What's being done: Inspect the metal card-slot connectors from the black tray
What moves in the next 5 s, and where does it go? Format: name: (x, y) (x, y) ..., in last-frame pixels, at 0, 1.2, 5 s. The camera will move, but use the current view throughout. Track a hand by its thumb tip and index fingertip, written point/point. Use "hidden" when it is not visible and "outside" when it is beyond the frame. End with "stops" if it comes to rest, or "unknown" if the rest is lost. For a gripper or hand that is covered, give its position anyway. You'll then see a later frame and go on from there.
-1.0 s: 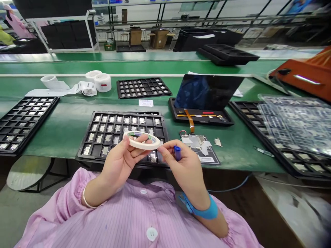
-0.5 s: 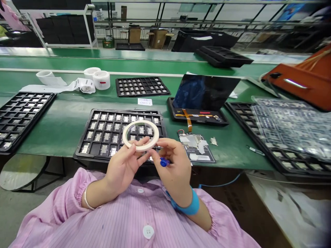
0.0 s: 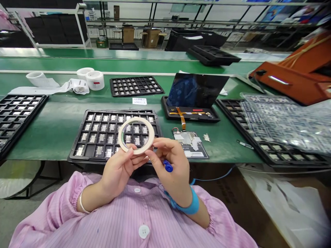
thin roll of masking tape: (136, 135) (142, 147) (73, 113)
blue marker pen: (168, 166) (183, 184) (170, 154)
left hand: (134, 147)/(137, 148) (145, 169)/(154, 166) (77, 126)/(73, 121)
right hand: (149, 149)/(152, 146) (154, 160)/(162, 157) (165, 149)/(177, 135)

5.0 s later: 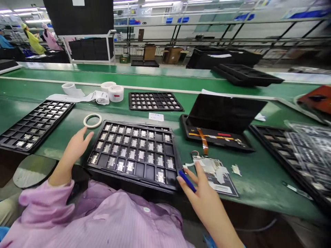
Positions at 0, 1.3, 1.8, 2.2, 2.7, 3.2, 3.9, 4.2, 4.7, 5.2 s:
blue marker pen: (187, 181) (188, 167) (209, 151) (192, 149) (185, 141) (183, 162) (146, 178) (142, 181) (198, 189) (162, 197)
small blue pen cap: hidden hidden hidden hidden hidden hidden hidden hidden (158, 181) (134, 190)
small strip of masking tape: (190, 164) (186, 155) (190, 141) (184, 141) (177, 143) (169, 144) (137, 159) (138, 163) stops
black tray stack of metal connectors: (134, 152) (134, 148) (144, 132) (138, 137) (141, 130) stops
left hand: (95, 134)/(92, 128) (101, 146)/(105, 139) (104, 112)/(110, 108) (108, 130)/(109, 128) (112, 129)/(112, 127) (121, 139)/(122, 141) (128, 154)/(131, 157) (129, 172)/(137, 163) (145, 179)/(149, 169) (133, 191)/(130, 191)
right hand: (181, 175)/(196, 160) (179, 165)/(189, 151) (186, 149)/(194, 144) (179, 152)/(184, 141) (177, 145)/(183, 132) (169, 161)/(175, 140) (141, 181)/(142, 155) (137, 182)/(141, 161) (184, 171)/(167, 168) (137, 180)/(146, 195)

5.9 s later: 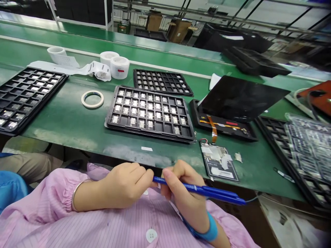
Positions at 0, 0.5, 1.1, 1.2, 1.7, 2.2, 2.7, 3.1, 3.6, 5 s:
blue marker pen: (198, 190) (263, 180) (172, 150) (172, 150) (171, 151) (173, 152) (174, 152) stops
small blue pen cap: (155, 179) (126, 150) (116, 148) stops
left hand: (155, 184)/(149, 183) (129, 152)/(127, 160) (120, 146)/(120, 151) stops
right hand: (164, 170)/(173, 189) (204, 139)/(194, 150) (151, 140)/(158, 151) (151, 140)/(158, 151) (151, 140)/(158, 152) (152, 141)/(159, 152) (154, 141)/(160, 153) (154, 142)/(161, 153) stops

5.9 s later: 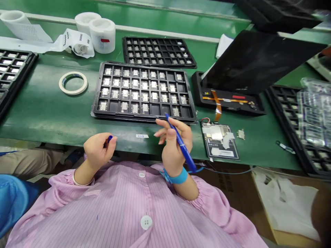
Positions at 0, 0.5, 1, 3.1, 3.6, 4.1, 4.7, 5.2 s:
blue marker pen: (180, 143) (225, 202) (219, 200) (81, 154) (79, 159) (74, 166) (72, 169) (69, 172)
small blue pen cap: (110, 138) (148, 166) (168, 197) hidden hidden hidden hidden hidden
small strip of masking tape: (142, 136) (142, 136) (142, 136) (47, 172) (56, 165) (49, 173) (46, 177) (46, 177)
left hand: (115, 137)/(114, 140) (153, 168)/(152, 165) (176, 205)/(159, 210) unknown
right hand: (171, 130)/(167, 125) (180, 170)/(175, 166) (177, 177)/(162, 179) (44, 179)/(60, 176) (53, 171)/(67, 166) (45, 181)/(60, 176) (41, 188)/(58, 179) (40, 190)/(55, 182)

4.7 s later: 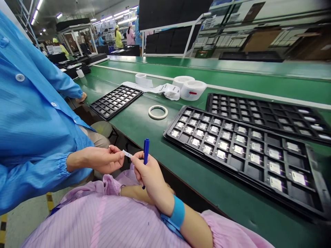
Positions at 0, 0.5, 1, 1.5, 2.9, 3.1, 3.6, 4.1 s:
blue marker pen: (146, 159) (144, 159) (149, 159) (293, 214) outside stops
small strip of masking tape: (127, 154) (127, 154) (122, 140) (122, 140) (122, 140) (122, 140) hidden hidden
black tray stack of metal connectors: (235, 147) (235, 147) (235, 147) (235, 147) (235, 147) (241, 145) (234, 144) (225, 149)
left hand: (114, 154)/(112, 149) (114, 156)/(118, 147) (120, 144)/(122, 139) (170, 182)/(173, 188) (176, 156)/(178, 157) (171, 140)/(170, 134) (177, 140)/(171, 126) (164, 146)/(159, 131)
right hand: (131, 156)/(134, 159) (130, 157)/(133, 160) (139, 151)/(136, 151) (309, 205)/(269, 194) (298, 214)/(318, 207) (289, 208)/outside (280, 201)/outside (273, 221)/outside

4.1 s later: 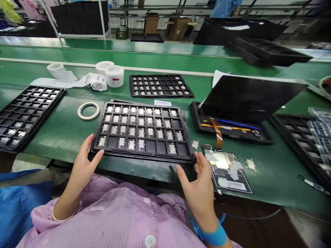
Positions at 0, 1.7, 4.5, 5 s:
black tray stack of metal connectors: (142, 130) (141, 133) (135, 140) (135, 140)
metal card-slot connector: (251, 164) hidden (253, 159) (164, 172)
metal card-slot connector: (195, 144) (195, 144) (137, 162) (150, 168)
left hand: (101, 148)/(93, 134) (98, 138)/(95, 127) (141, 165)/(137, 155) (152, 174)/(159, 161)

